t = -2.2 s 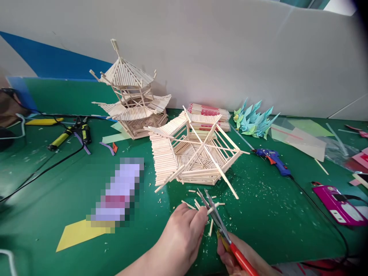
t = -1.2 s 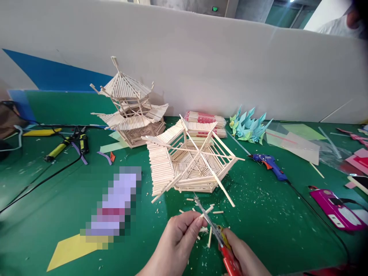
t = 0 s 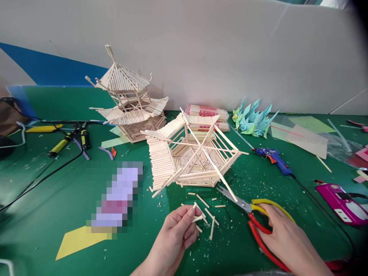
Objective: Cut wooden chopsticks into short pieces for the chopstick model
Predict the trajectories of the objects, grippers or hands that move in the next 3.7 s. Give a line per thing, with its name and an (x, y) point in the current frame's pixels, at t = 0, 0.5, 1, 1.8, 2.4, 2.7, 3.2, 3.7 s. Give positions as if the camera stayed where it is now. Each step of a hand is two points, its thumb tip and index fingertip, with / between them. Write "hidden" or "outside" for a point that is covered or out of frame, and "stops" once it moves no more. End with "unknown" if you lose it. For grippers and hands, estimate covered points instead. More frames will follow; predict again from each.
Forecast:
red and yellow handled scissors: (252, 211) (260, 207) stops
short chopstick piece: (194, 208) (205, 205) (204, 205) (168, 200) (183, 204) (187, 205) hidden hidden
short chopstick piece: (197, 219) (211, 212) (204, 214) (171, 200) hidden hidden hidden hidden
left hand: (196, 207)/(201, 216) (207, 206)/(213, 210) (204, 203)/(205, 213) (174, 203)/(173, 208) (183, 204)/(184, 209) (185, 208)/(187, 205) (175, 195)/(177, 194) (177, 196)/(182, 192)
right hand: (257, 220)/(257, 206) (218, 211)/(214, 202) (206, 201)/(203, 202) (222, 199)/(220, 196) (213, 203)/(208, 199) (221, 206)/(218, 202) (243, 178)/(242, 175) (223, 128)/(223, 124)

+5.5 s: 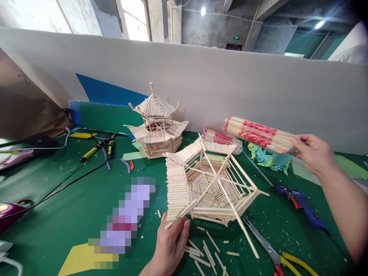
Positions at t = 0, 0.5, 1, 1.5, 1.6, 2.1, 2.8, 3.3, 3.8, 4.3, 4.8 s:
large plastic pack of chopsticks: (262, 136) (273, 184) outside outside outside outside outside outside outside outside outside
left hand: (186, 223)/(191, 223) outside outside outside outside outside outside outside (265, 274)/outside (262, 243)/(274, 273) (235, 238)/(244, 248)

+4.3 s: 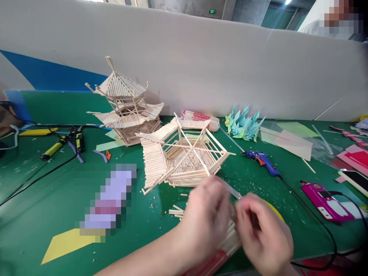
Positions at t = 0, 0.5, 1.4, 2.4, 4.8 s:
large plastic pack of chopsticks: (212, 253) (199, 244) (200, 234) (212, 224) (211, 135)
left hand: (219, 184)/(224, 201) (200, 188)/(207, 193) (208, 234)/(201, 236) (213, 214)/(219, 221) (188, 209)/(191, 213)
right hand: (240, 219)/(237, 227) (240, 211)/(236, 213) (236, 246)/(239, 251) (245, 209)/(237, 200) (225, 137)/(225, 134)

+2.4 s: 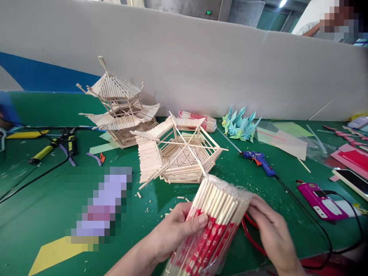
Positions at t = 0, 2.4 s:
large plastic pack of chopsticks: (208, 228) (208, 136)
left hand: (209, 219)/(216, 226) (184, 213)/(187, 217)
right hand: (242, 211)/(234, 203) (222, 137)/(222, 135)

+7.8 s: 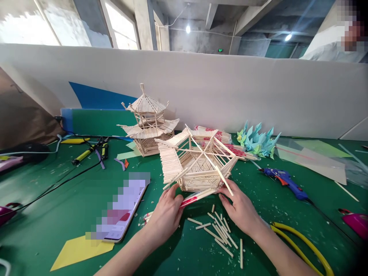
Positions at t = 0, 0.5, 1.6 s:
bunch of wrapped chopstick pairs: (181, 204) (179, 226) (177, 229)
left hand: (181, 203)/(183, 210) (181, 228)/(181, 239) (185, 225)/(180, 247)
right hand: (221, 195)/(214, 192) (216, 220)/(210, 218) (208, 212)/(210, 228)

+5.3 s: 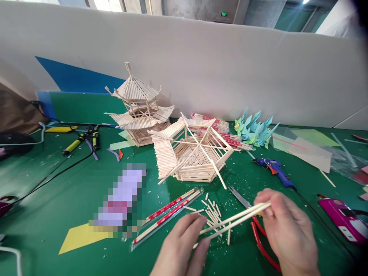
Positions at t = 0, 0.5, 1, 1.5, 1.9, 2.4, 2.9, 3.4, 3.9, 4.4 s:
long wooden chopstick: (233, 225) (231, 235) (208, 227) (196, 214) (197, 217) (199, 224) (202, 229) (198, 228) (198, 226) (197, 230)
long wooden chopstick: (230, 219) (191, 205) (181, 194) stops
short chopstick piece: (229, 235) (229, 235) (229, 235) (228, 234) (226, 229) (224, 222) (222, 214) (212, 211) stops
left hand: (216, 234)/(218, 214) (194, 212)/(190, 228) (208, 206)/(212, 214) (209, 201)/(211, 212) (212, 207)/(210, 219) (213, 215)/(214, 225) (215, 216)/(220, 222) (210, 212)/(213, 224) stops
right hand: (274, 198)/(263, 201) (263, 197)/(254, 207) (238, 188)/(230, 199) (232, 222)/(236, 232) (233, 221)/(226, 224) (232, 213)/(227, 216) (226, 201)/(224, 204) (215, 204)/(213, 201) (210, 203)/(209, 211) (209, 201)/(212, 212)

